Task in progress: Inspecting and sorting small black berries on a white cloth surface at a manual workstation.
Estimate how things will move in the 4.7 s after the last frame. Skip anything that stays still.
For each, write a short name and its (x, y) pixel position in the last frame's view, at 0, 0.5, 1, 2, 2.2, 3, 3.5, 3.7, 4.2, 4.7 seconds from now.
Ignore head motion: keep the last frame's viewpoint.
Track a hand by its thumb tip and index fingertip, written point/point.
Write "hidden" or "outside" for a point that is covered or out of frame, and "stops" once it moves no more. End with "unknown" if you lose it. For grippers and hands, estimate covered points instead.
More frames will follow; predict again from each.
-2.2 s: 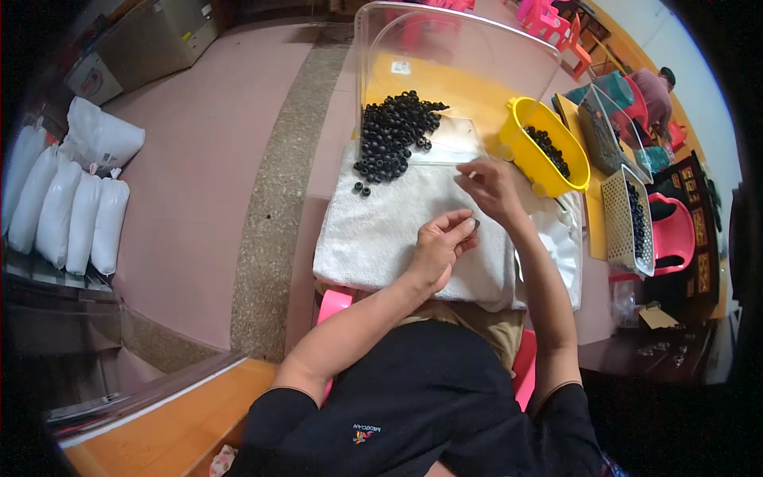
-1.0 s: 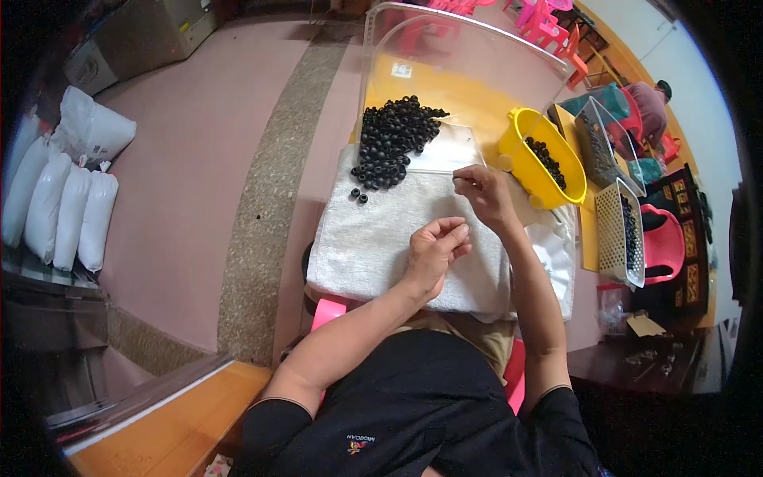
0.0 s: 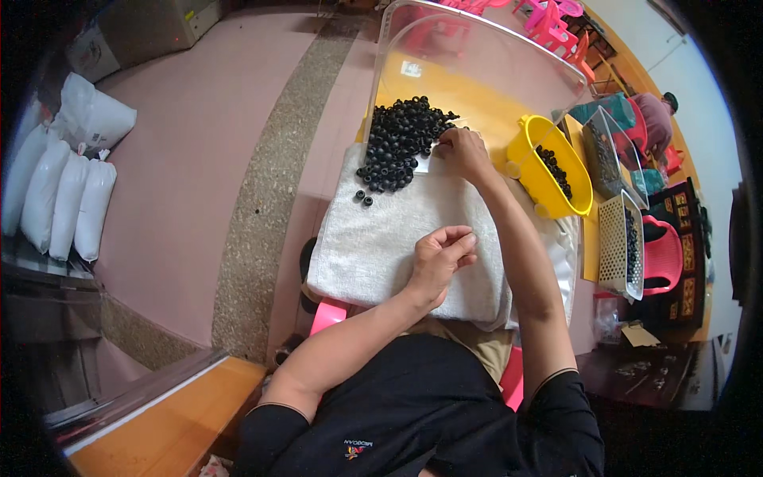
round black bead: (475, 237) (473, 236) (474, 235) (485, 258) (488, 259) (488, 266) (484, 260) (483, 259) (485, 264) (577, 190)
left hand: (471, 238)/(472, 232) (470, 237)/(471, 232) (470, 233)/(471, 226) (484, 261)/(484, 255) (486, 263)/(486, 258) (487, 269)/(482, 261) (481, 262)/(476, 257) (477, 259)/(472, 256) (481, 265)/(475, 261) (485, 260)/(480, 256)
right hand: (441, 148)/(442, 143) (445, 149)/(446, 147) (468, 205)/(464, 208) (490, 256)/(488, 252) (494, 258)/(490, 256) (494, 265)/(493, 261) (493, 266)/(495, 255) (485, 272)/(493, 255) (483, 274)/(495, 258) (576, 198)/(582, 188)

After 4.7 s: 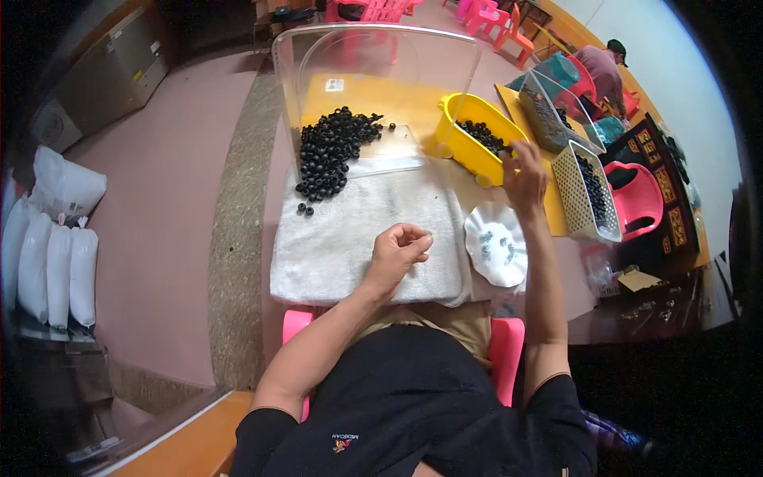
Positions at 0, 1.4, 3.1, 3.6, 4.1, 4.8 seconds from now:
round black bead: hidden (390, 198) (407, 221) (413, 227) (419, 233) (423, 239)
left hand: (429, 239)/(426, 237) (388, 210)/(393, 209) (405, 222)/(408, 216) (407, 225)/(408, 221) (414, 232)/(414, 228) (418, 236)/(418, 233)
right hand: (510, 157)/(512, 146) (395, 193)/(394, 196) (417, 199)/(415, 197) (495, 223)/(494, 216) (505, 243)/(500, 238) (496, 255)/(492, 246)

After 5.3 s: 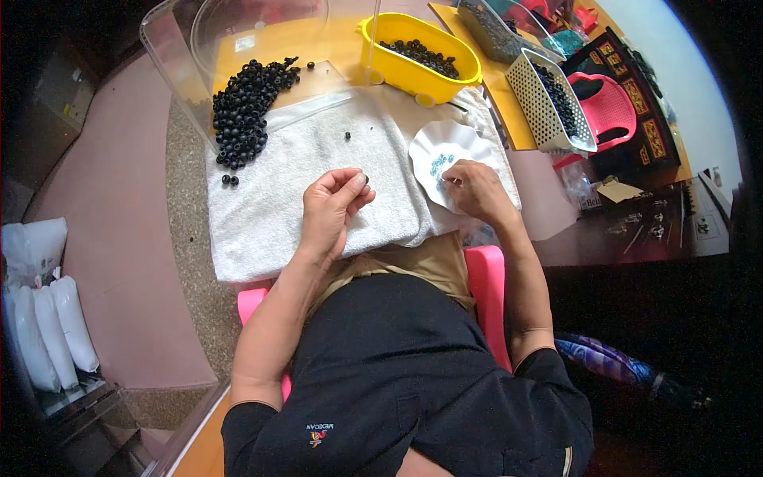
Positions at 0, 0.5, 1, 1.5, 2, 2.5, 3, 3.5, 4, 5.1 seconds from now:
round black bead: (366, 179) (368, 179) (368, 180) (368, 180) (369, 181) (373, 181) (419, 202) (410, 200) stops
right hand: (453, 184)/(450, 180) (452, 188)/(444, 182) (450, 191)/(443, 184) (446, 191)/(448, 187) (453, 179)/(449, 174) (456, 173)/(453, 167) (434, 193)/(427, 190) (418, 206)/(414, 200) (417, 202)/(412, 193) (411, 203)/(401, 197)

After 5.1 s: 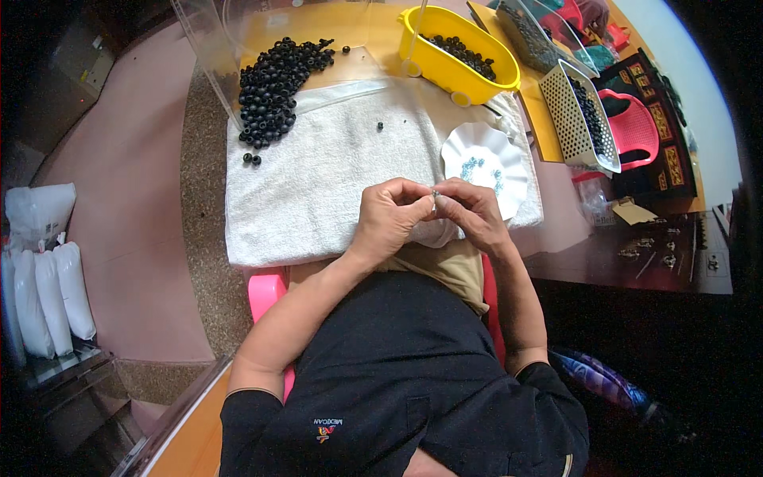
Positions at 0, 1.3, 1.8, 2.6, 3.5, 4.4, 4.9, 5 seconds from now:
round black bead: (434, 198) (433, 201) (433, 202) (430, 203) (438, 214) (439, 203) stops
right hand: (440, 203)/(429, 196) (440, 207)/(440, 198) (444, 210)/(443, 202) (486, 186)/(485, 179) (446, 215)/(437, 209) (448, 202)/(444, 200) stops

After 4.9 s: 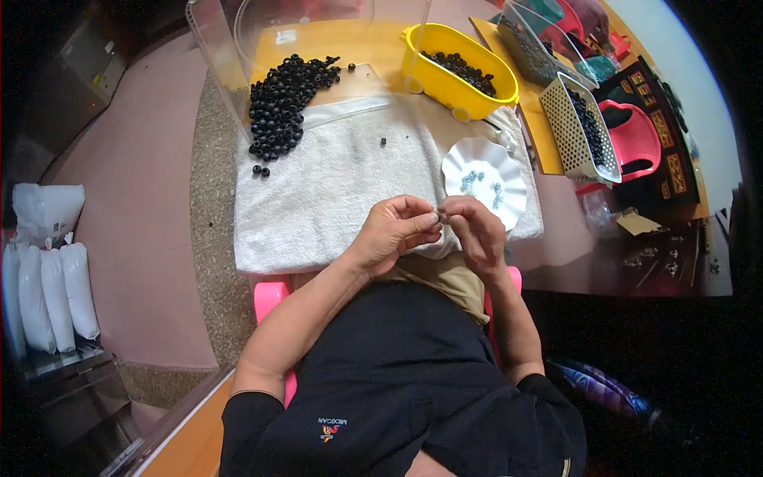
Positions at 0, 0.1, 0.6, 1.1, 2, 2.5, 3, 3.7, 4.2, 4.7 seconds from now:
round black bead: (440, 216) (436, 214) (440, 213) (439, 216) (401, 179) (395, 175) (401, 180) (405, 184) (411, 186) (417, 191)
small black plug piece: (383, 141) (383, 141) (383, 141) (383, 141) (384, 147) (384, 150) (398, 172) (399, 176) (409, 181) (416, 189)
left hand: (431, 215)/(431, 212) (429, 213)/(428, 210) (429, 214)/(430, 213) (430, 216)/(432, 213) (393, 180)/(393, 175) (387, 177)/(388, 172) (398, 184)/(404, 178) (404, 189)/(407, 182) (408, 190)/(408, 186) (410, 192)/(410, 188)
right hand: (449, 217)/(444, 216) (451, 216)/(445, 213) (452, 211)/(450, 207) (443, 215)/(440, 215) (392, 140)/(390, 137) (389, 156)/(387, 151) (403, 176)/(402, 169) (405, 179)/(405, 173) (416, 182)/(413, 176) (423, 189)/(419, 186)

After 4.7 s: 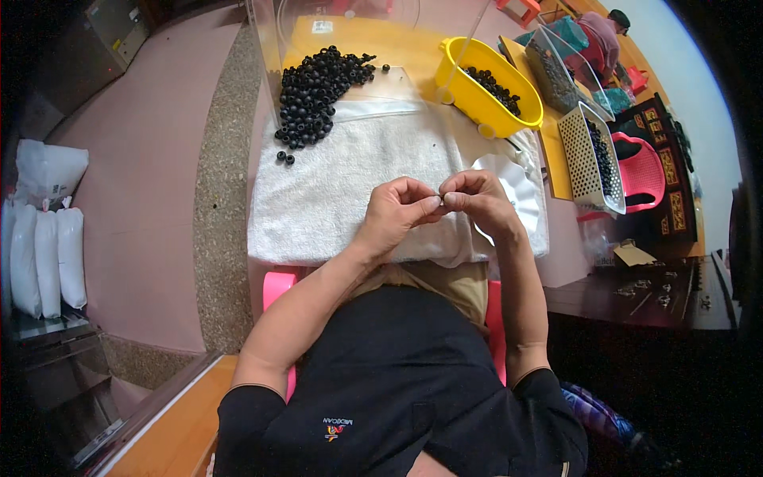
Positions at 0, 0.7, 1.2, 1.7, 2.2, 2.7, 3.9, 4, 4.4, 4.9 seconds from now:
round black bead: (290, 160) (290, 160) (290, 160) (290, 160) (290, 160) (290, 160) (290, 160) (290, 160) (290, 160) (358, 147)
left hand: (435, 199)/(434, 195) (430, 196)/(429, 194) (425, 193)/(422, 192) (424, 193)/(419, 192) (430, 197)/(427, 196) (427, 193)/(425, 191) (417, 191)/(415, 188) (417, 190)/(415, 186) (412, 187)/(421, 185) (399, 176)/(406, 174)
right hand: (448, 198)/(444, 194) (439, 200)/(440, 192) (440, 198)/(443, 183) (430, 201)/(443, 175) (438, 205)/(445, 181) (532, 93)/(541, 85) (413, 151)/(413, 144) (400, 147)/(399, 139) (300, 167)/(298, 153) (371, 155)/(368, 143)

